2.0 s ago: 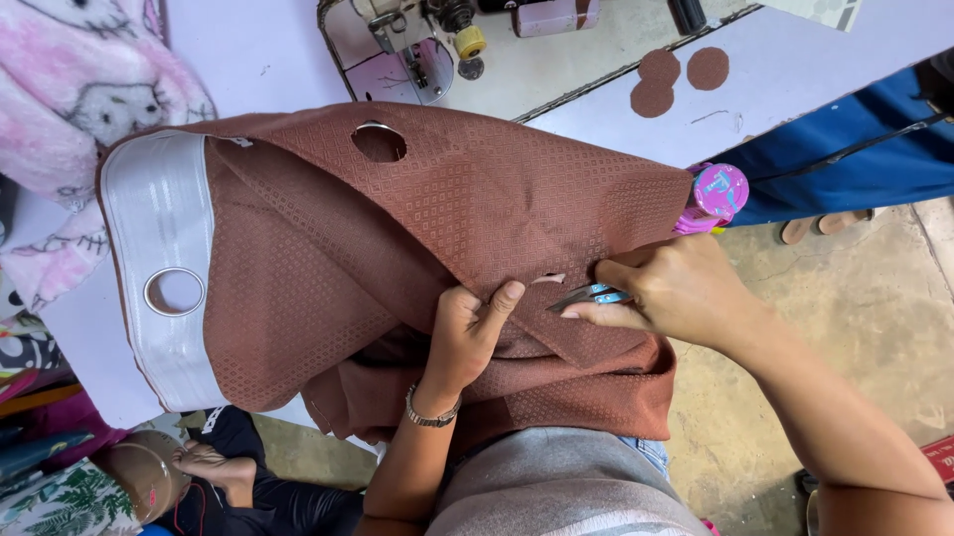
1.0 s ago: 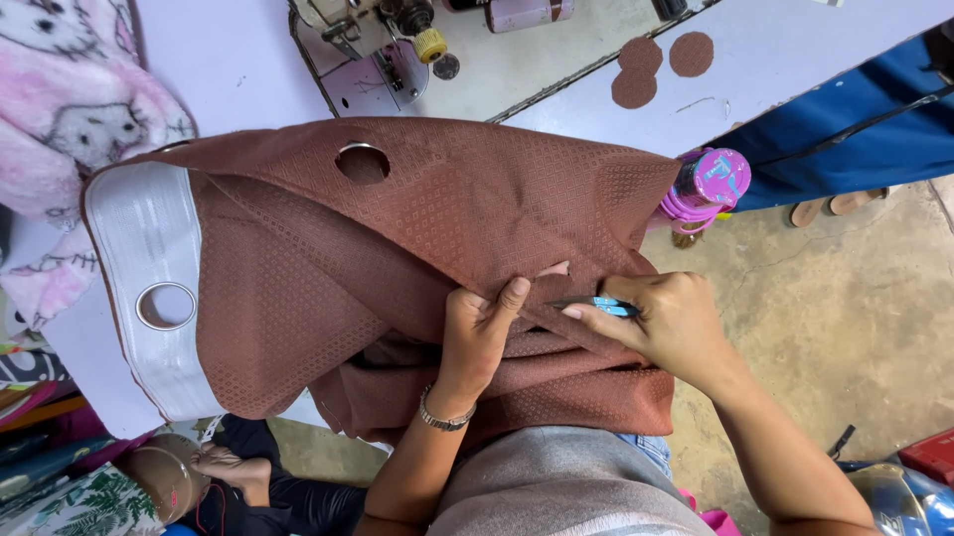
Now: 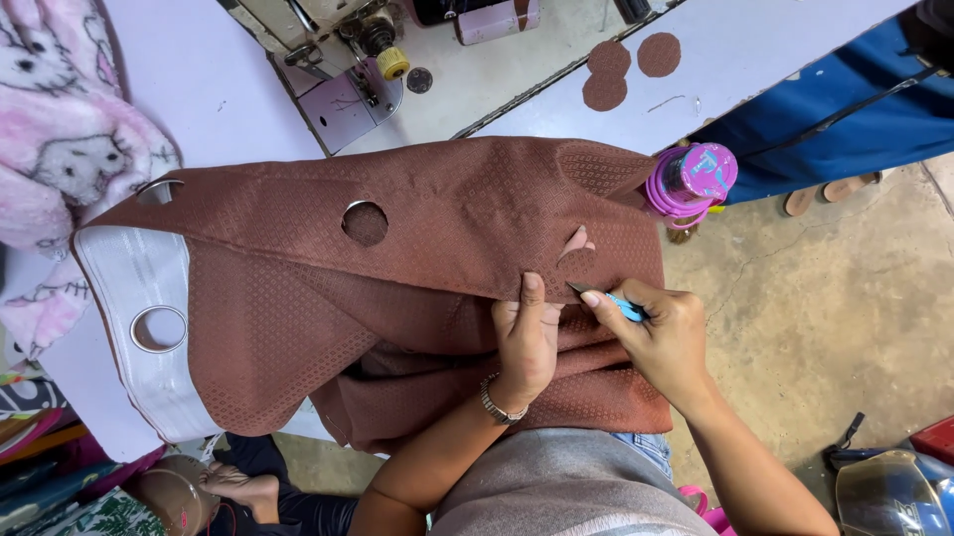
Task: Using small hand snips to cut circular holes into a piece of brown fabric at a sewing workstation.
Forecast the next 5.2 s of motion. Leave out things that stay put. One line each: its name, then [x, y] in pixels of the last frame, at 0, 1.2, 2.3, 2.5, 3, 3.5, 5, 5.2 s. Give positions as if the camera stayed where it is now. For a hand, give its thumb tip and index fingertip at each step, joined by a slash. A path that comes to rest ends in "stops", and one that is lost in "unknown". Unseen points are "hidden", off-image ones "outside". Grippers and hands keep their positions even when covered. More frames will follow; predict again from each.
brown patterned curtain fabric: [410, 283] [416, 281] [396, 277] [395, 300] [369, 298] [361, 308] [382, 305] [371, 309]
blue-handled thread snips: [614, 302] [606, 300] [692, 285] [669, 276] [573, 260] [603, 299] [551, 265] [728, 217]
round brown fabric cutout: hidden [589, 241] [564, 246] [514, 246] [409, 252] [428, 279] hidden [655, 174]
left hand: [545, 256]/[573, 243] [550, 266]/[562, 232] [416, 278]/[433, 263] [340, 304]/[354, 287] [314, 321]/[298, 312] [454, 292]/[420, 265] [502, 303]/[507, 287] [477, 292]/[484, 293]
right hand: [592, 295]/[619, 325] [586, 275]/[592, 317] [651, 257]/[668, 287] [610, 251]/[644, 285] [511, 248]/[551, 279] [536, 285]/[567, 317] [505, 251]/[517, 249] [669, 196]/[701, 182]

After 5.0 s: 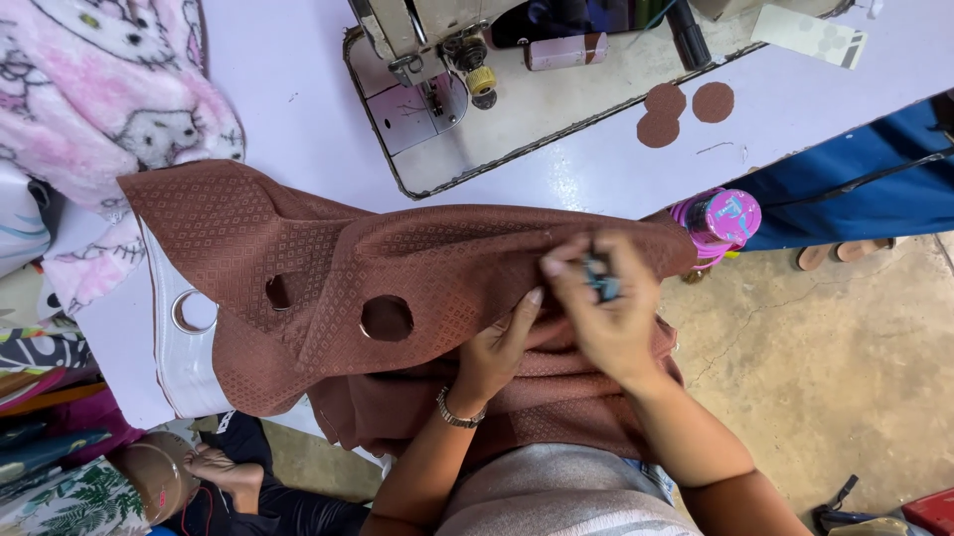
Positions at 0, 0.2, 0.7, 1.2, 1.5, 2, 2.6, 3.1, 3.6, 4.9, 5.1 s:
blue-handled thread snips: [599, 277] [776, 252] [675, 300] [641, 308] [578, 315] [580, 324] stops
left hand: [535, 310]/[540, 296] [518, 295]/[524, 297] [488, 289]/[421, 250] [551, 301]/[539, 300] [543, 288]/[520, 262] [554, 306]/[538, 269] [561, 287]/[549, 269] [546, 273]/[557, 295] [559, 288]/[554, 286] [554, 292]/[554, 312] [556, 294]/[550, 302]
right hand: [556, 258]/[568, 257] [720, 225]/[752, 216] [605, 280]/[639, 303] [612, 299]/[606, 304] [588, 310]/[557, 331] [584, 307]/[566, 327] [589, 306]/[555, 329] [588, 308]/[556, 334] [587, 306]/[554, 334] [579, 303]/[560, 342] [579, 303]/[561, 343]

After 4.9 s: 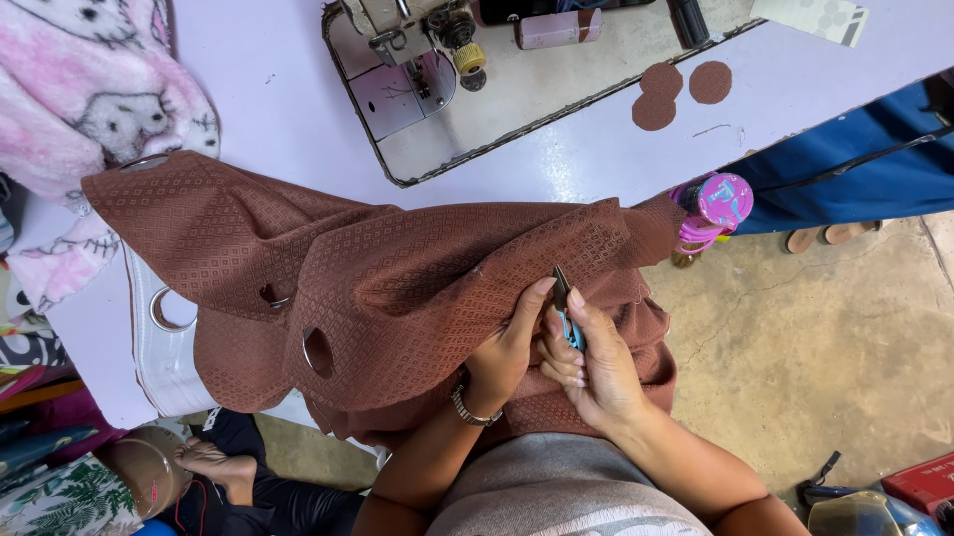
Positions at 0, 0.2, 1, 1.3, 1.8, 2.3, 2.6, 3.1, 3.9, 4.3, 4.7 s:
blue-handled thread snips: [566, 313] [568, 312] [582, 300] [580, 298] [581, 301] [581, 300] [580, 299] [582, 301] [582, 302] [577, 301] [575, 296]
left hand: [546, 281]/[546, 301] [548, 283]/[542, 291] [505, 288]/[514, 279] [519, 290]/[494, 260] [519, 292]/[485, 258] [517, 289]/[487, 255] [514, 287]/[484, 254] [515, 290]/[498, 261] [514, 291]/[488, 255] [501, 284]/[469, 241] [506, 283]/[476, 246]
right hand: [572, 292]/[552, 332] [571, 291]/[554, 332] [591, 278]/[555, 328] [586, 276]/[562, 327] [582, 276]/[570, 332] [583, 279]/[567, 331] [586, 279]/[574, 330] [584, 277]/[580, 329] [576, 276]/[575, 328] [576, 277]/[571, 327] [571, 272]/[568, 324]

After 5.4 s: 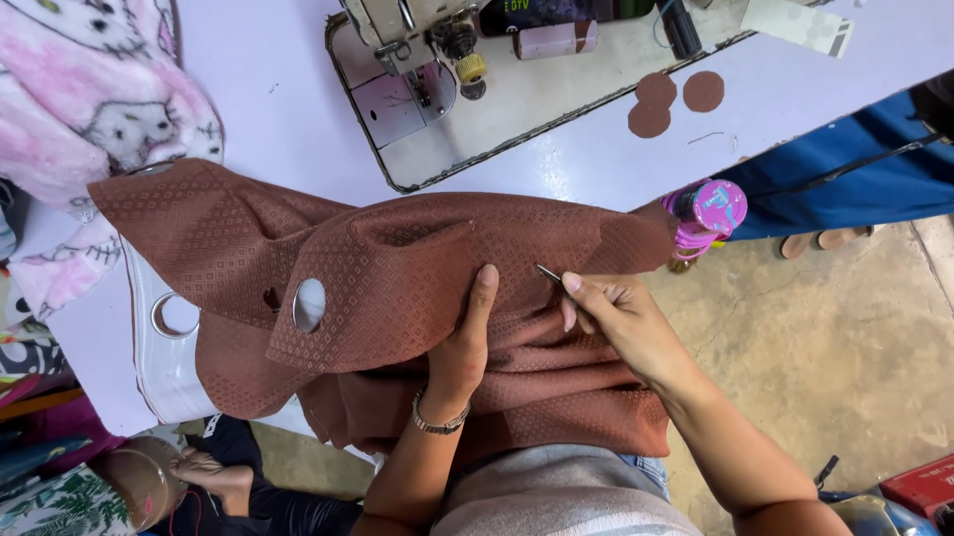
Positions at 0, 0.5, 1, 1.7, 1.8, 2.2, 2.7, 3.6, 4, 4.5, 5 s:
blue-handled thread snips: [563, 283] [567, 287] [575, 296] [608, 301] [609, 302] [614, 303] [629, 296] [618, 303] [619, 310] [612, 314] [607, 313]
left hand: [490, 275]/[461, 240] [515, 291]/[488, 254] [518, 295]/[496, 262] [527, 302]/[501, 266] [531, 305]/[506, 270] [534, 315]/[511, 281] [528, 312]/[511, 278] [546, 322]/[529, 276] [554, 328]/[543, 290] [553, 333]/[537, 289] [543, 317]/[536, 293]
right hand: [564, 276]/[576, 330] [572, 280]/[578, 332] [573, 290]/[593, 335] [580, 294]/[607, 340] [579, 298]/[608, 340] [584, 303]/[626, 337] [586, 302]/[628, 331] [580, 310]/[633, 324] [580, 328]/[596, 306] [577, 336]/[678, 321] [586, 341]/[625, 293]

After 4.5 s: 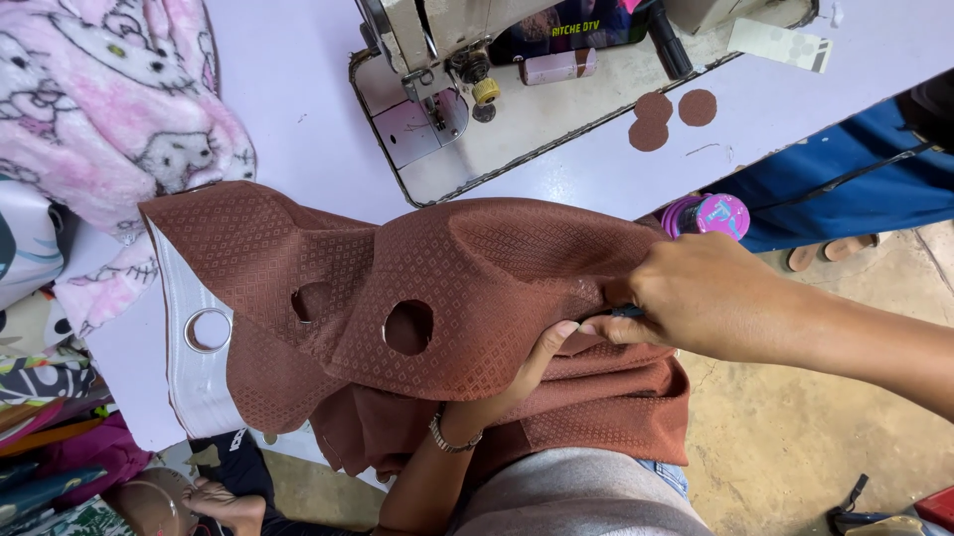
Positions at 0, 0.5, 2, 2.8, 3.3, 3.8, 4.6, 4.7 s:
left hand: [568, 332]/[551, 291] [558, 316]/[550, 294] [530, 309]/[531, 276] [516, 296]/[509, 263] [520, 278]/[504, 246] [515, 275]/[495, 238] [518, 272]/[509, 244] [516, 276]/[509, 246]
right hand: [590, 336]/[687, 317] [599, 339]/[635, 294] [592, 337]/[640, 305] [595, 325]/[653, 305] [602, 314]/[645, 307] [597, 313]/[636, 309] [612, 299]/[652, 310] [610, 300]/[651, 311]

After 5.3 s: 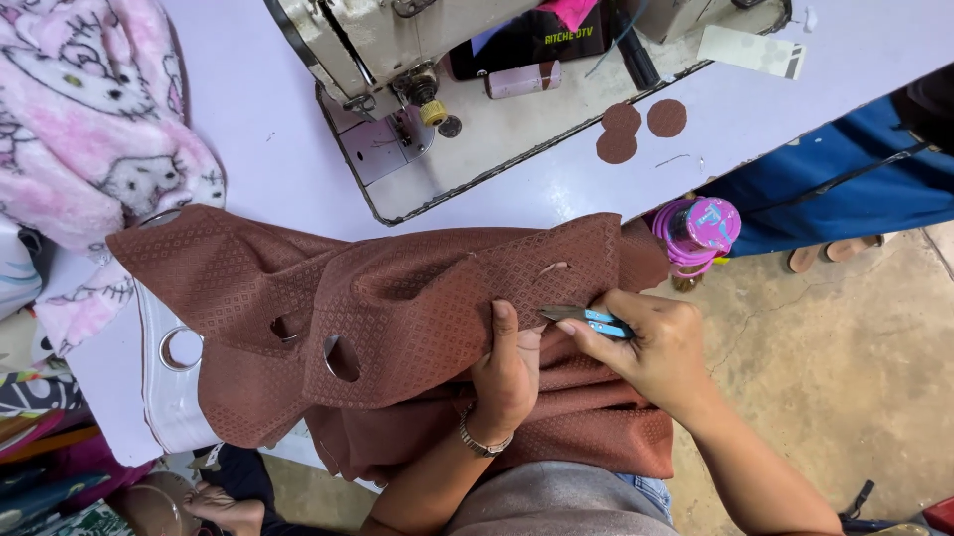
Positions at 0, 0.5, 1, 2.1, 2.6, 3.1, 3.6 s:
brown patterned curtain fabric: [405, 331] [405, 332] [402, 335] [405, 339] [405, 336] [398, 332] [409, 301]
blue-handled thread snips: [593, 319] [592, 312] [583, 311] [580, 318] [568, 314] [582, 293] [607, 240]
left hand: [499, 288]/[493, 247] [493, 287]/[475, 253] [489, 290]/[483, 250] [547, 297]/[522, 266] [547, 308]/[543, 268] [511, 285]/[543, 270] [501, 237]/[516, 220]
right hand: [568, 321]/[607, 336] [569, 315]/[614, 333] [555, 306]/[585, 325] [556, 296]/[563, 331] [560, 296]/[560, 335] [597, 266]/[580, 318] [553, 239]/[580, 205]

